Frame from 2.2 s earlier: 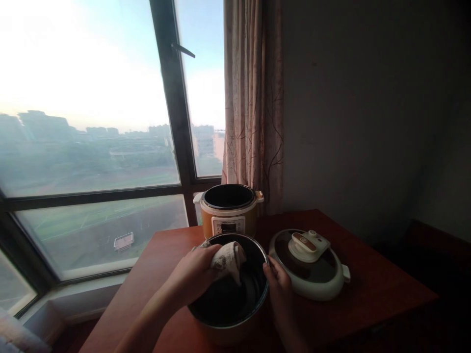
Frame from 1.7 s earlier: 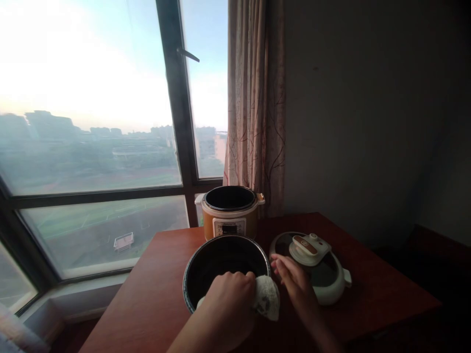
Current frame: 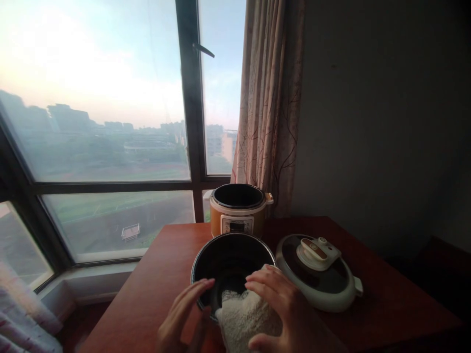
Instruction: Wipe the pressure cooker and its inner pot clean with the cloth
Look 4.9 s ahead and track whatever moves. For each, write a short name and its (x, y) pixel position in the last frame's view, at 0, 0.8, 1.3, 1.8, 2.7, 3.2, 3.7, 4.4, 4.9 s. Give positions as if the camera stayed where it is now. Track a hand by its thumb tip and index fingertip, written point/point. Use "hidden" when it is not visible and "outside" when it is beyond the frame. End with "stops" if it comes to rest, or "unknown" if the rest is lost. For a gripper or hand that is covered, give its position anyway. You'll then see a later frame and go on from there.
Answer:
black inner pot: (234, 277) (236, 280) (233, 285) (231, 283) (240, 282) (241, 283) (238, 284) (234, 282) (240, 284)
white cloth: (244, 319) (240, 316) (254, 306) (244, 309) hidden hidden (257, 308) (253, 313) (249, 316)
left hand: (206, 311)/(208, 285) (202, 287)/(206, 259) (198, 268)/(201, 256) (200, 305)/(203, 284) (196, 275)/(203, 266) (207, 303)/(207, 275) (203, 280)/(211, 261) (201, 301)/(204, 282) (205, 300)/(211, 290)
right hand: (248, 348)/(243, 292) (242, 308)/(240, 325) (253, 308)/(251, 324) (247, 302)/(239, 323) unknown

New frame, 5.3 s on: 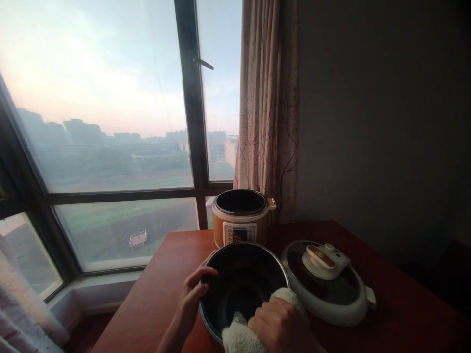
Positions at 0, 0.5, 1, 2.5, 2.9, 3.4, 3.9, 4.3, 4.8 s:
black inner pot: (244, 291) (243, 290) (240, 294) (243, 301) (240, 295) (236, 296) (243, 293) (242, 302) (240, 299)
white cloth: (256, 324) (253, 330) (252, 336) (250, 348) (250, 335) (248, 333) (250, 340) (261, 343) (262, 335)
left hand: (209, 286)/(215, 277) (209, 302)/(212, 289) (203, 303)/(209, 292) (202, 296)/(214, 287) (206, 270)/(209, 268) (207, 314)/(215, 309) (209, 297)/(212, 299) (209, 283)/(216, 278) (213, 315)/(205, 282)
right hand: (256, 326)/(260, 337) outside/(249, 341) outside/(251, 342) outside/(246, 349) outside/(246, 339) outside/(245, 340) outside/(250, 342) outside (241, 335)/(248, 352)

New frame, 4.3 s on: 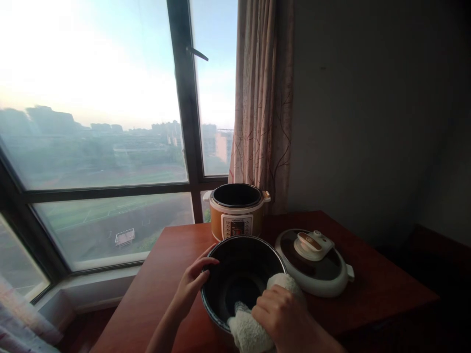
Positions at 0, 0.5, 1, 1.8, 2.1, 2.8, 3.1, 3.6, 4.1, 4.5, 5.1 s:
white cloth: (261, 316) (261, 310) (254, 314) (261, 310) (258, 310) (261, 307) (258, 306) (253, 310) (263, 308) stops
left hand: (212, 270)/(218, 266) (216, 298)/(207, 270) (209, 299)/(210, 273) (207, 285)/(210, 279) (222, 304)/(223, 290) (209, 270)/(216, 255) (211, 275)/(214, 268) (214, 296)/(217, 285) (206, 278)/(215, 266) (205, 271)/(213, 264) (213, 308)/(212, 283)
right hand: (249, 331)/(261, 329) (243, 311)/(250, 325) (242, 318)/(249, 328) (244, 326)/(264, 320) (234, 334)/(258, 321) (246, 332)/(264, 312) (242, 329)/(261, 313) (234, 327)/(248, 317) (253, 343)/(262, 313) (246, 340)/(262, 317) (242, 338)/(259, 315)

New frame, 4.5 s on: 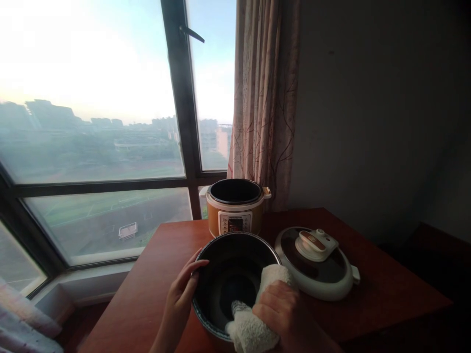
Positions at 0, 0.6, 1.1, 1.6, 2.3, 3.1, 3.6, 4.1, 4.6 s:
white cloth: (260, 314) (257, 316) (256, 315) (247, 323) (261, 313) (243, 322) (260, 296) (264, 295) (277, 289)
left hand: (198, 273)/(207, 264) (206, 313)/(205, 285) (192, 291)/(203, 284) (201, 312)/(204, 302) (201, 271)/(205, 273) (198, 302)/(198, 278) (197, 275)/(208, 259) (195, 264)/(196, 248) outside/(279, 273)
right hand: (241, 352)/(260, 324) (236, 349)/(256, 322) (237, 341)/(254, 323) (246, 317)/(238, 333) (251, 325)/(260, 320) (241, 319)/(234, 321) (264, 340)/(258, 296) (301, 278)/(294, 273) (298, 282)/(276, 282)

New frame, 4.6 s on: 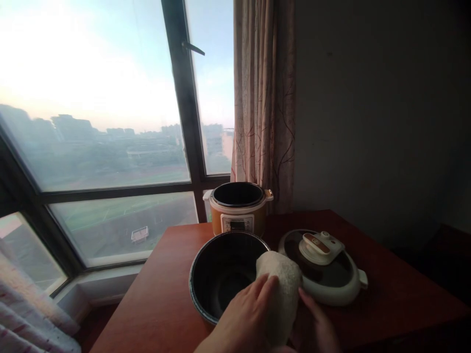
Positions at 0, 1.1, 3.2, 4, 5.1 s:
black inner pot: (232, 280) (234, 288) (235, 283) (241, 281) (238, 285)
white cloth: (278, 291) (256, 295) hidden (247, 258) (261, 283)
left hand: outside/(279, 275) (272, 296)/(276, 288) unknown
right hand: (299, 284)/(278, 284) (279, 268)/(273, 259) (276, 262)/(272, 254) (282, 265)/(279, 257) (281, 263)/(276, 254)

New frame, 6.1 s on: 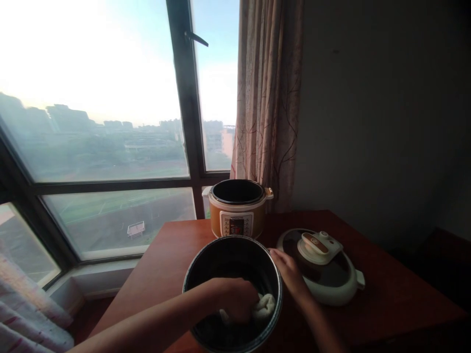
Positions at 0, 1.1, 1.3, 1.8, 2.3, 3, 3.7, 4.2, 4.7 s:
black inner pot: (233, 294) (233, 291) (235, 288) (232, 288) (230, 288) (233, 283) (233, 281) (231, 279) (237, 280)
white cloth: (259, 308) (263, 289) (253, 313) (260, 286) (241, 255) (250, 302) (250, 259) (254, 261) (254, 300)
left hand: (242, 322)/(245, 321) (247, 307)/(251, 308) (226, 320)/(229, 324) (245, 297)/(252, 295) (243, 251)/(243, 256) (224, 313)/(230, 316) (252, 267)/(252, 270) (253, 277)/(257, 275) (232, 308)/(235, 312)
right hand: (270, 250)/(265, 256) (277, 283)/(277, 267) (279, 271)/(275, 257) (277, 267)/(273, 258) (275, 269)/(271, 258) (273, 251)/(274, 243) (274, 287)/(277, 271) (274, 280)/(275, 265) (283, 263)/(282, 251)

